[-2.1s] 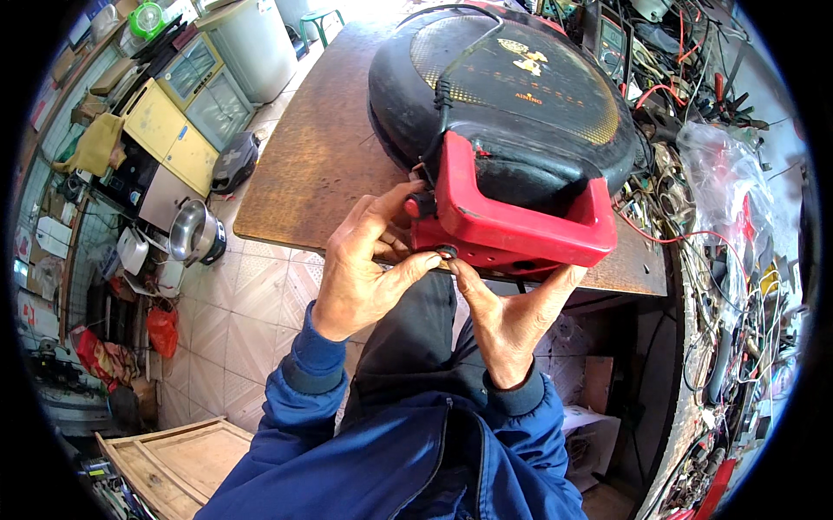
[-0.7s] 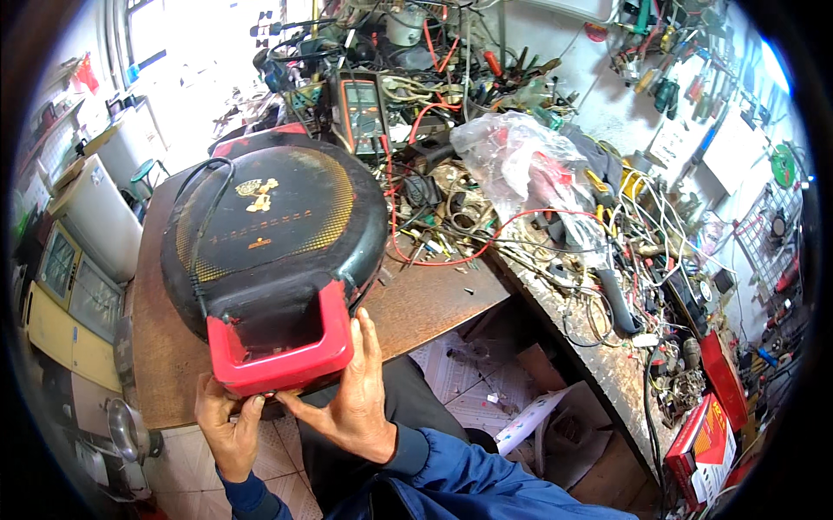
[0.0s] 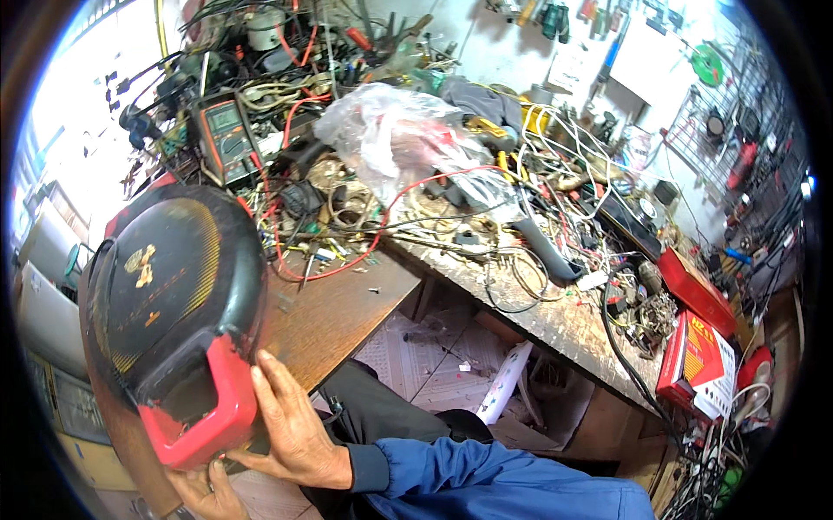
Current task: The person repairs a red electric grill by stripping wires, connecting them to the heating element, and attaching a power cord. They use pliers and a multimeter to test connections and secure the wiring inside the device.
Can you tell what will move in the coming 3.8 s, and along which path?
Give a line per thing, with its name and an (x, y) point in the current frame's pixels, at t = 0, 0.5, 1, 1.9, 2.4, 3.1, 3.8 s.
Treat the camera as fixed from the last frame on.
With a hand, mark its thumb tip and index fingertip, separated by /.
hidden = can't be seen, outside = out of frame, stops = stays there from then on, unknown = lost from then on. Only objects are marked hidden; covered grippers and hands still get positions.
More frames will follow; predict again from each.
small round red and black switch: hidden hidden (215, 444) (234, 451) (246, 469) (287, 510) hidden
dark metal plate with holes: (302, 156) (302, 156) (302, 156) hidden hidden (311, 394) (354, 445)
left hand: (212, 457)/(175, 444) (226, 457)/(220, 455) (219, 447)/(197, 441) (239, 452)/(225, 454) (250, 456)/(230, 457) (290, 519)/(274, 505) (360, 502)/(339, 484)
right hand: (235, 445)/(257, 364) (232, 444)/(254, 365) (289, 420)/(305, 362) (317, 161)/(282, 142) (322, 137)/(301, 115) (305, 433)/(266, 372) (355, 442)/(347, 430)

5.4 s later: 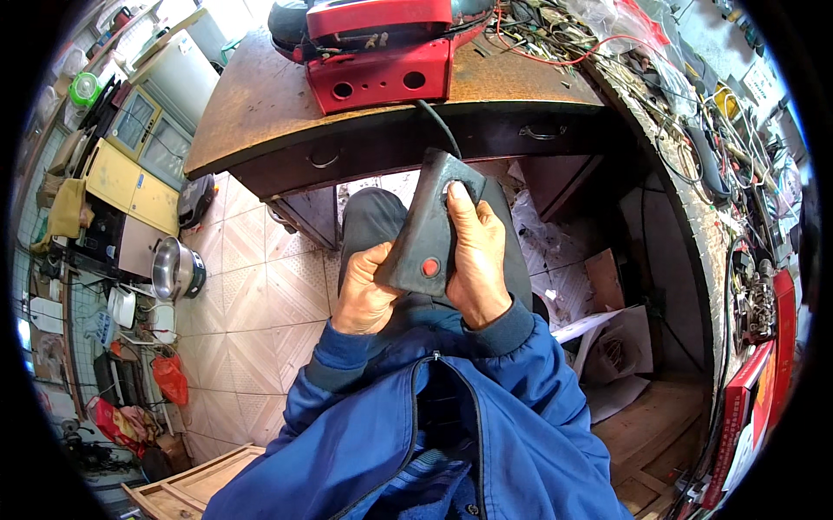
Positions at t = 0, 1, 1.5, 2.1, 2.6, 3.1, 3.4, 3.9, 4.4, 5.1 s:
small round red and black switch: (429, 268) (427, 266) (399, 246) (362, 218) (359, 151) (364, 161) (374, 128) (368, 112) (361, 108) (351, 104)
dark metal plate with holes: (431, 226) (428, 225) (440, 222) outside (591, 38) stops
left hand: (415, 275)/(418, 245) (415, 274)/(420, 245) (397, 252)/(402, 236) (351, 229)/(355, 210) (347, 163)/(347, 143) (348, 169)/(346, 145) (317, 138)/(308, 117) (319, 114)/(307, 75) (332, 114)/(307, 68) (342, 109)/(317, 58)
right hand: (456, 185)/(445, 194) (458, 184)/(447, 200) (468, 183)/(446, 192) (622, 10)/outside (395, 160)/(397, 133) (360, 178)/(365, 151) (367, 149)/(380, 122) (361, 131)/(377, 109) (358, 122)/(373, 104) (360, 114)/(369, 105)

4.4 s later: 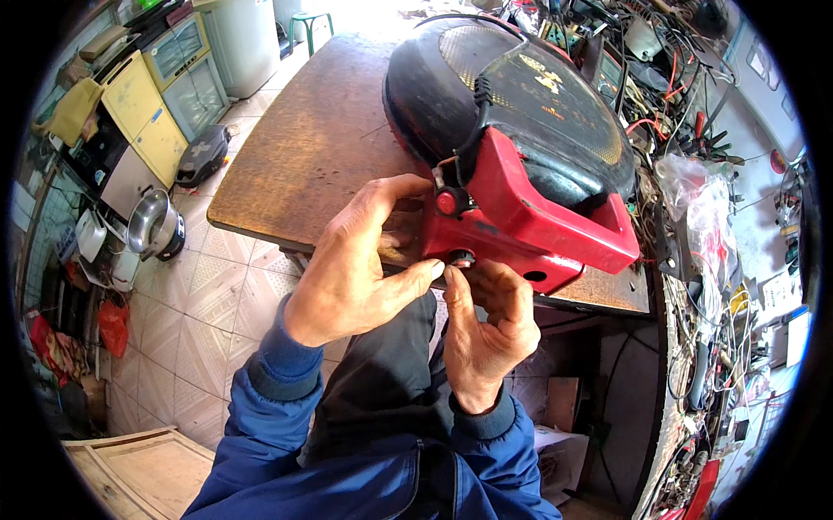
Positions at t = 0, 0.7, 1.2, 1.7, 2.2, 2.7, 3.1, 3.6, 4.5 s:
left hand: (432, 263)/(425, 183) (443, 260)/(445, 180) (443, 262)/(435, 191) (440, 257)/(432, 197) (444, 250)/(436, 195) (449, 248)/(437, 201) (447, 249)/(434, 202) (453, 242)/(445, 192) (437, 247)/(440, 198)
right hand: (450, 274)/(475, 264) (457, 269)/(471, 266) (455, 271)/(465, 271) (451, 273)/(459, 270) (452, 271)/(457, 270) (455, 279)/(461, 275) (451, 279)/(461, 274) (448, 257)/(477, 254) (439, 266)/(473, 260)

